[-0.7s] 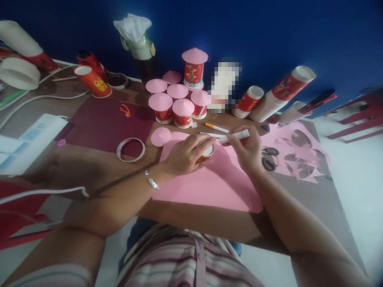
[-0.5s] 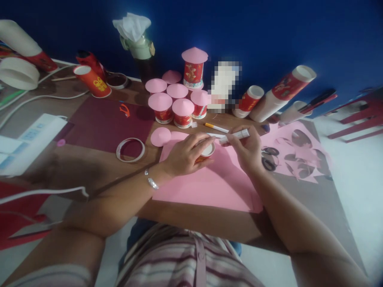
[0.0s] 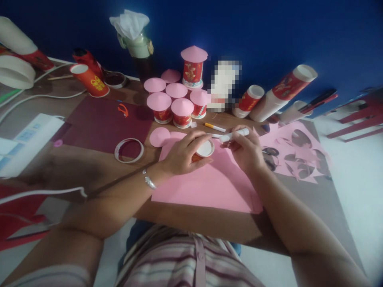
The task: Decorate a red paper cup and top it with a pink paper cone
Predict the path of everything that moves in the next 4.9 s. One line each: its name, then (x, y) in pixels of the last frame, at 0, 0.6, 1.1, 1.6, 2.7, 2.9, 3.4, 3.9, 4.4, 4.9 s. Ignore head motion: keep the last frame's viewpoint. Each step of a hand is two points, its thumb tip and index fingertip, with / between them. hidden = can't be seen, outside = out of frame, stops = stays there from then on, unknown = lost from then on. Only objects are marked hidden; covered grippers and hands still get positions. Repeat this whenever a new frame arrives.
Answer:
white glue tube: (236, 135) (237, 136) (236, 135) (237, 136) (215, 132) (217, 132) (215, 135) stops
left hand: (212, 161)/(214, 137) (212, 161)/(212, 135) (212, 164)/(215, 140) (213, 166)/(208, 139) (211, 136)/(206, 121) (212, 136)/(204, 116) (213, 140)/(211, 121) (214, 138)/(207, 118) stops
right hand: (233, 132)/(235, 133) (234, 132)/(235, 134) (233, 133)/(235, 134) (234, 132)/(235, 134) (221, 137)/(223, 128) (227, 134)/(225, 129) (226, 135)/(223, 134) (222, 138)/(222, 132) (224, 139)/(225, 131) (225, 140)/(226, 132)

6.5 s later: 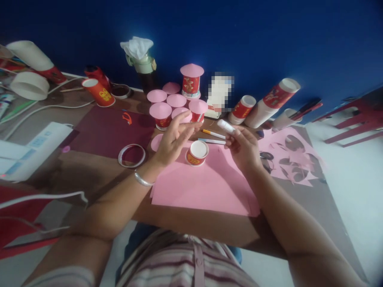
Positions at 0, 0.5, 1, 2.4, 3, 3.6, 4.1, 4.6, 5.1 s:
short red paper cup: (197, 153) (197, 153) (197, 153) (197, 153) (197, 153) (197, 153) (197, 153) (197, 153) (206, 162)
white glue tube: (227, 128) (221, 132) (221, 133) (214, 143) (216, 138) stops
left hand: (195, 133)/(195, 115) (194, 139)/(198, 130) (192, 134)/(193, 132) (200, 146)/(207, 133) (201, 136)/(209, 129) (205, 136)/(208, 131) (193, 145)/(212, 139) (205, 183)/(210, 134) (214, 185)/(217, 144)
right hand: (232, 131)/(229, 132) (228, 133)/(226, 135) (227, 133)/(225, 135) (215, 145)/(214, 143) (220, 143)/(218, 140) (219, 142)/(217, 139) (220, 157)/(208, 140) (205, 184)/(197, 148) (198, 174)/(196, 148)

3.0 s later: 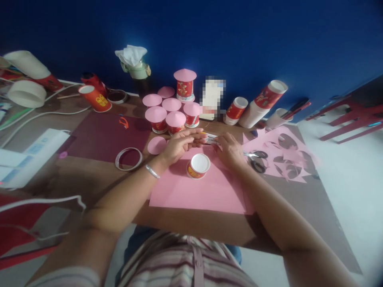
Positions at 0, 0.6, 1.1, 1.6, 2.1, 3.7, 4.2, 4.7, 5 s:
short red paper cup: (199, 166) (199, 166) (199, 166) (199, 166) (200, 163) hidden (202, 155) (198, 155) (198, 155)
left hand: (195, 137)/(203, 131) (199, 138)/(203, 133) (187, 147)/(205, 141) (200, 183)/(203, 136) (209, 184)/(210, 145) (203, 175)/(202, 139) (194, 155)/(192, 132) (176, 134)/(183, 135) (165, 145)/(165, 127)
right hand: (215, 144)/(213, 141) (214, 143)/(212, 140) (215, 157)/(202, 142) (201, 184)/(193, 149) (194, 175)/(191, 150) unknown

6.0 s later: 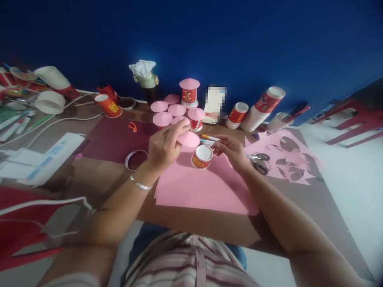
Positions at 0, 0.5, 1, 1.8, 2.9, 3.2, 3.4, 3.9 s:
pink paper cone: (189, 139) (219, 135) (214, 135) (202, 128) (184, 148) hidden hidden hidden
left hand: (178, 136)/(189, 120) (206, 133)/(213, 114) (206, 130)/(203, 124) (196, 129)/(193, 123) (185, 153)/(184, 142) (211, 156)/(207, 149) (223, 156)/(217, 150) (210, 153)/(211, 151)
right hand: (216, 143)/(214, 138) (229, 135)/(227, 127) (224, 134)/(223, 128) (213, 152)/(222, 163) (222, 141)/(227, 160) (222, 144)/(227, 163) (217, 148)/(222, 168) (218, 146)/(222, 165)

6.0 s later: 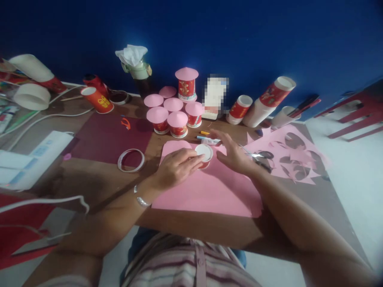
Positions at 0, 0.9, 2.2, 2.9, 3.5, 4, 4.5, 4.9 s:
pink paper cone: (181, 146) (181, 146) (181, 146) (183, 148) (181, 142) (194, 133) (200, 138) (194, 135)
left hand: (200, 164)/(206, 157) (198, 168)/(207, 155) (181, 158)/(180, 146) (181, 156)/(182, 131) (188, 149)/(180, 127) (183, 129)/(180, 122) (191, 131)/(187, 125) (185, 129)/(182, 124)
right hand: (219, 152)/(208, 129) (197, 166)/(199, 139) (200, 166)/(201, 139) (201, 168)/(202, 139) (200, 167)/(201, 140) (198, 165)/(201, 141) (229, 154)/(225, 149) (226, 176)/(217, 170)

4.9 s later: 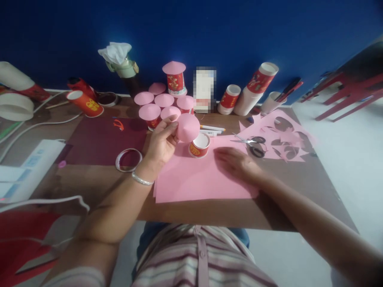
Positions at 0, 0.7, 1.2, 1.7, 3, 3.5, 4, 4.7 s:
pink paper cone: (188, 128) (201, 141) (201, 135) (199, 139) (199, 141) stops
left hand: (178, 122)/(175, 118) (190, 131)/(186, 124) (191, 130)/(186, 128) (192, 131)/(188, 140) (196, 138)/(187, 143) (195, 137)/(187, 143) (192, 134)/(188, 145) (195, 133)/(188, 140)
right hand: (223, 164)/(214, 159) (216, 139)/(213, 144) (212, 133)/(216, 142) (208, 136)/(212, 144) (207, 138)/(212, 146) (207, 138)/(211, 145) (206, 136)/(209, 144) (205, 136)/(207, 144)

